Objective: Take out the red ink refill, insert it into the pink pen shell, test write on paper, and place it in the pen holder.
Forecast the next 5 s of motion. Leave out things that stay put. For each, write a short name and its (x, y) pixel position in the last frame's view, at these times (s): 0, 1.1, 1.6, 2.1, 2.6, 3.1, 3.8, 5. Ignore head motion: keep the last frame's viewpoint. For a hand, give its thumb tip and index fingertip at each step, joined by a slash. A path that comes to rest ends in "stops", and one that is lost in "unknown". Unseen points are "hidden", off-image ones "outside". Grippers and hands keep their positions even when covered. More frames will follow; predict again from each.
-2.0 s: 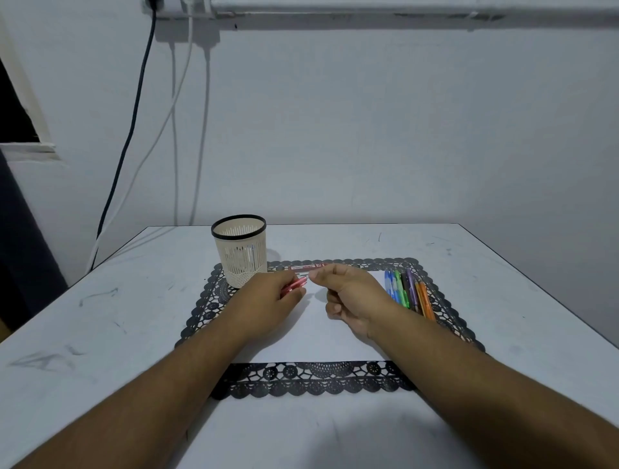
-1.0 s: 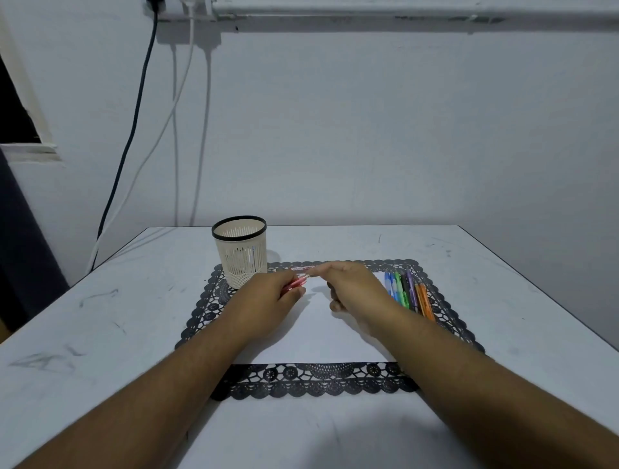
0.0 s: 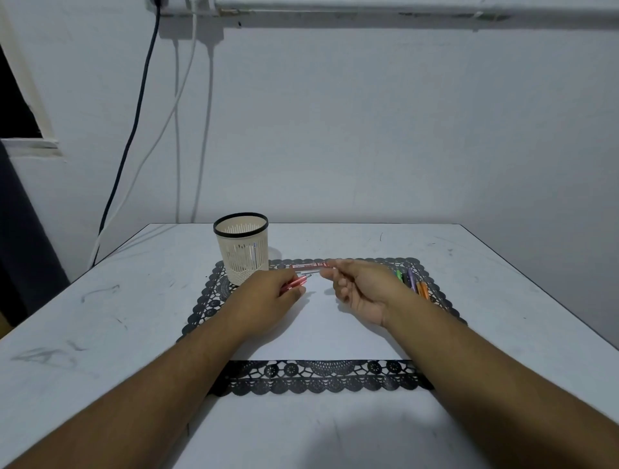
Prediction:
pink pen: (291, 284) (297, 276) (305, 275) (340, 256) (353, 254) stops
left hand: (302, 286)/(289, 300) (300, 271)/(302, 278) (308, 271)/(307, 278) (307, 279)/(312, 286) (317, 288)/(318, 294) (319, 291)/(317, 294) (313, 284)/(312, 289) (317, 290)/(316, 293)
right hand: (334, 267)/(325, 267) (319, 263)/(321, 266) (314, 265)/(315, 270) (349, 233)/(343, 230) (382, 224)/(372, 242) (379, 228)/(375, 247) (376, 226)/(374, 245) (374, 224)/(375, 245)

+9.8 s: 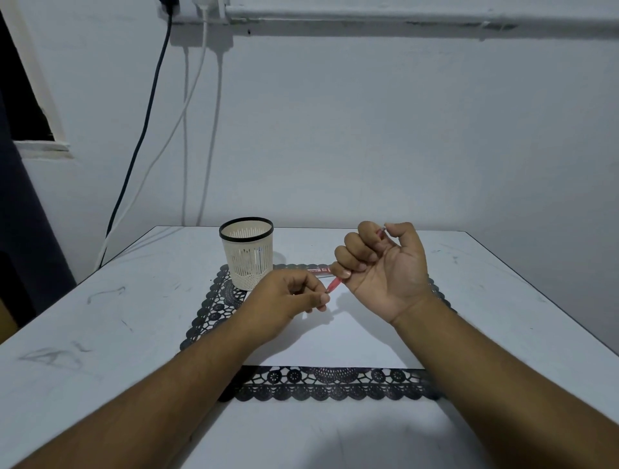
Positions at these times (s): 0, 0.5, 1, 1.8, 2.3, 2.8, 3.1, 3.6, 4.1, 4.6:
pink pen: (357, 260) (357, 260) (354, 255) (366, 250) (368, 208) (358, 213) (355, 214) (361, 211) (355, 215) (344, 220)
left hand: (326, 298)/(325, 299) (326, 300)/(324, 301) (323, 296)/(323, 296) (320, 281)/(324, 279) (305, 264)/(321, 268) (305, 255)/(323, 261) (308, 256)/(326, 263) (305, 261)/(319, 260) (320, 260)/(331, 263) (323, 262)/(328, 270)
right hand: (381, 228)/(383, 250) (379, 228)/(382, 251) (375, 218)/(364, 235) (397, 218)/(392, 237) (393, 170)/(396, 188) (375, 178)/(378, 196) (373, 178)/(377, 196) (381, 173)/(384, 191) (372, 178)/(375, 197) (358, 180)/(362, 201)

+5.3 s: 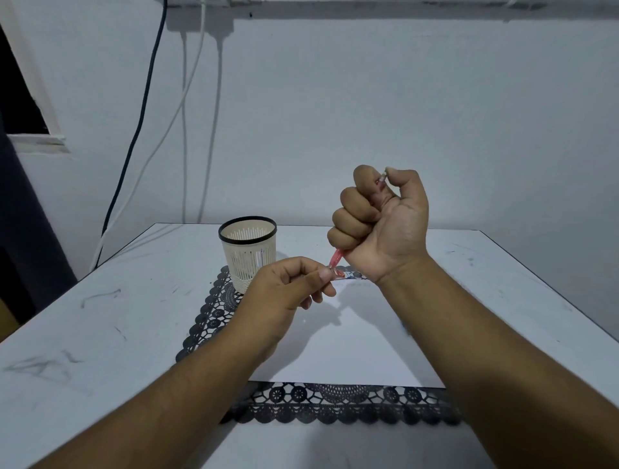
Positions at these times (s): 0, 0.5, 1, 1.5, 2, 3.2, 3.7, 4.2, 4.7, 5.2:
pink pen: (358, 222) (357, 222) (354, 225) (353, 227) (324, 227) (260, 246) (259, 245) (259, 237) (255, 240) (266, 246)
left hand: (330, 271)/(332, 282) (332, 273)/(332, 285) (331, 275)/(330, 283) (328, 273)/(328, 281) (323, 257)/(335, 265) (230, 210)/(234, 240) (227, 210)/(233, 241) (234, 191)/(235, 227) (219, 201)/(230, 234) (233, 206)/(237, 236)
right hand: (376, 178)/(379, 204) (372, 177)/(375, 203) (371, 180)/(375, 204) (373, 182)/(378, 205) (323, 185)/(321, 203) (320, 292)/(303, 290) (319, 302)/(299, 291) (316, 309)/(297, 302) (316, 309)/(295, 304) (313, 312)/(291, 307)

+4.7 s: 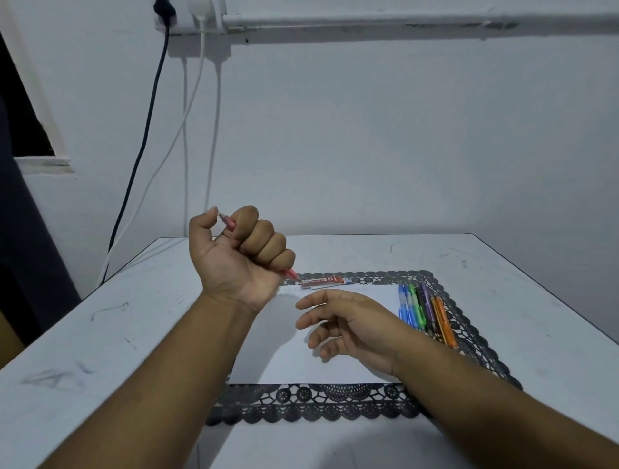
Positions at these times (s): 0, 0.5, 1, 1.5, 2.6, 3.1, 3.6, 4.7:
pink pen: (259, 249) (270, 254) (267, 253) (269, 254) (269, 252) (266, 252) (272, 259) (381, 267)
left hand: (226, 214)/(236, 244) (239, 219)/(242, 245) (233, 219)/(236, 246) (234, 220)/(239, 246) (243, 214)/(241, 243) (239, 216)/(241, 244) (246, 221)/(244, 247) (341, 303)/(344, 295)
right hand: (318, 312)/(297, 309) (315, 315)/(294, 312) (315, 305)/(298, 297) (312, 295)/(304, 292) (316, 302)/(311, 303) (317, 304)/(308, 302) (319, 308)/(308, 302) (429, 223)/(405, 261)

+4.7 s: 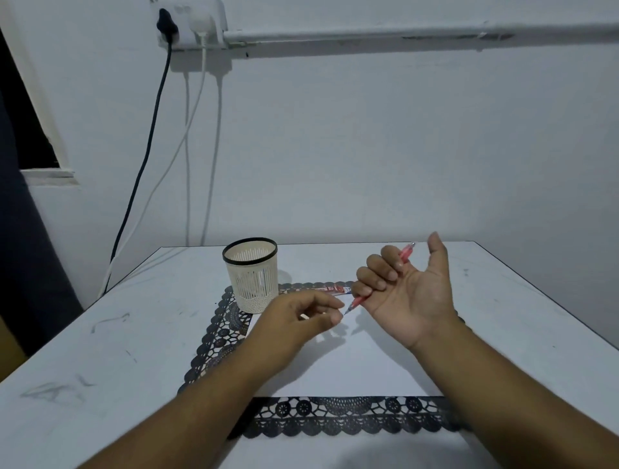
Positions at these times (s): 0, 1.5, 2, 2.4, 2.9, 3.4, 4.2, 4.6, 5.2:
pink pen: (380, 278) (380, 280) (375, 283) (376, 281) (365, 280) (381, 279) (329, 277) (326, 280) (325, 280)
left hand: (340, 315)/(343, 306) (341, 317)/(342, 321) (341, 317)/(340, 323) (341, 318)/(341, 324) (331, 312)/(332, 319) (268, 333)/(275, 327) (283, 360)/(288, 317) stops
right hand: (427, 234)/(403, 273) (410, 246)/(404, 280) (403, 246)/(400, 280) (403, 246)/(399, 279) (370, 249)/(381, 271) (354, 280)/(346, 278) (312, 299)/(312, 296) stops

